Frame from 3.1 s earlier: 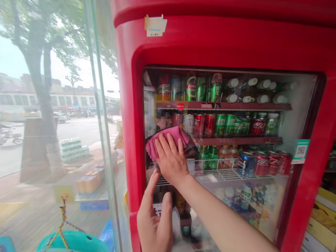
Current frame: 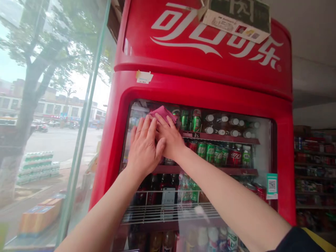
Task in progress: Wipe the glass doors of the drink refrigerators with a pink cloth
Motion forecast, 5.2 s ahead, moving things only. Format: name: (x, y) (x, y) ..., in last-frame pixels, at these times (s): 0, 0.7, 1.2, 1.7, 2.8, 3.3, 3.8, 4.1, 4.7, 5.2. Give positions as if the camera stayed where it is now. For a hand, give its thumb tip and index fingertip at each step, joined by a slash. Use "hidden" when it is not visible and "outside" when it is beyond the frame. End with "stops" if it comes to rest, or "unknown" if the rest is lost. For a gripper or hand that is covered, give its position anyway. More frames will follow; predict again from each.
pink cloth: (164, 118) (231, 121) (270, 131) (223, 143) (151, 105) (148, 125) (143, 182) (144, 187) (166, 126) (173, 115)
left hand: (163, 139)/(154, 119) (210, 140)/(204, 121) (222, 145)/(216, 128) (232, 160)/(223, 140) (144, 118)/(145, 104) (138, 143)/(142, 124) (127, 204)/(135, 181) (130, 212)/(137, 189) (156, 140)/(161, 124) (164, 131)/(170, 114)
right hand: (153, 140)/(143, 123) (222, 132)/(225, 116) (257, 134)/(267, 125) (210, 151)/(214, 136) (145, 118)/(141, 106) (144, 141)/(138, 126) (140, 202)/(133, 184) (140, 209)/(136, 191) (164, 138)/(159, 126) (173, 128)/(168, 113)

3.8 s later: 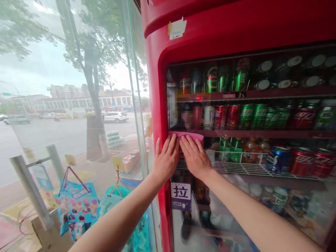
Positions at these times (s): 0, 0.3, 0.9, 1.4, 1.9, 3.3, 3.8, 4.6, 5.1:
pink cloth: (186, 139) (187, 143) (204, 85) (212, 69) (218, 109) (260, 56) (266, 89) (279, 117) (321, 48)
left hand: (177, 153)/(180, 139) (180, 159)/(182, 144) (195, 101)/(198, 84) (202, 91)/(208, 69) (209, 126)/(212, 110) (250, 80)/(257, 53) (254, 111)/(261, 90) (267, 137)/(277, 120) (305, 74)/(320, 47)
right hand: (186, 153)/(179, 141) (187, 158)/(181, 146) (203, 98)/(196, 87) (212, 86)/(205, 69) (218, 125)/(216, 110) (261, 72)/(253, 54) (264, 108)/(264, 89) (279, 133)/(277, 119) (317, 66)/(306, 53)

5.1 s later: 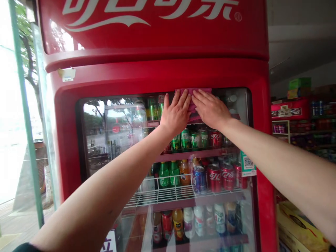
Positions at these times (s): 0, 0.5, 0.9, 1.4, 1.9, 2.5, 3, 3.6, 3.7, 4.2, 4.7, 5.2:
pink cloth: (193, 97) (206, 125) (213, 152) (225, 119) (241, 94) (244, 127) (244, 147) (213, 154) (205, 155) (160, 159) (120, 166) (101, 162)
left hand: (189, 113)/(192, 96) (201, 143)/(205, 126) (207, 173)/(211, 156) (218, 136)/(222, 120) (235, 112)/(241, 96) (240, 145)/(244, 129) (240, 164)/(243, 149) (206, 174)/(211, 158) (198, 175)/(203, 160) (153, 179)/(155, 163) (112, 187)/(116, 169) (89, 183)/(95, 164)
right hand: (196, 107)/(190, 98) (210, 138)/(203, 127) (219, 167)/(211, 157) (226, 132)/(220, 120) (244, 108)/(238, 96) (247, 141)/(241, 128) (240, 162)/(244, 147) (211, 170)/(212, 156) (203, 171)/(202, 157) (160, 175)/(153, 163) (119, 184)/(111, 170) (100, 180)/(90, 164)

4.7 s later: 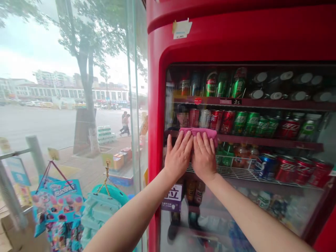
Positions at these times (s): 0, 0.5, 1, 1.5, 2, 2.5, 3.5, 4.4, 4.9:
pink cloth: (198, 134) (183, 127) (183, 100) (206, 95) (263, 94) (275, 93) (201, 71) (324, 64) outside
left hand: (190, 150)/(193, 136) (173, 143)/(176, 128) (173, 117)/(176, 100) (198, 115)/(205, 96) (250, 116)/(262, 96) (257, 112)/(270, 94) (197, 94)/(200, 73) (310, 89)/(325, 64) outside
right hand: (194, 149)/(194, 136) (178, 143)/(175, 127) (176, 118)/(174, 101) (202, 114)/(200, 98) (252, 116)/(258, 96) (254, 113)/(270, 92) (198, 92)/(194, 75) (303, 91)/(314, 66) outside

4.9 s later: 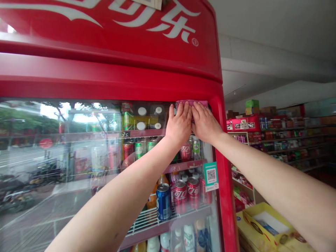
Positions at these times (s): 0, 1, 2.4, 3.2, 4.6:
pink cloth: (192, 106) (205, 103) (175, 183) outside hidden
red-framed glass refrigerator door: (126, 193) (126, 193) (126, 193) (126, 193) (137, 222)
left hand: (190, 120)/(193, 107) (207, 119)/(207, 108) (171, 191)/(176, 180) outside unknown
right hand: (192, 121)/(191, 107) (206, 108)/(204, 109) (181, 189)/(174, 181) outside outside

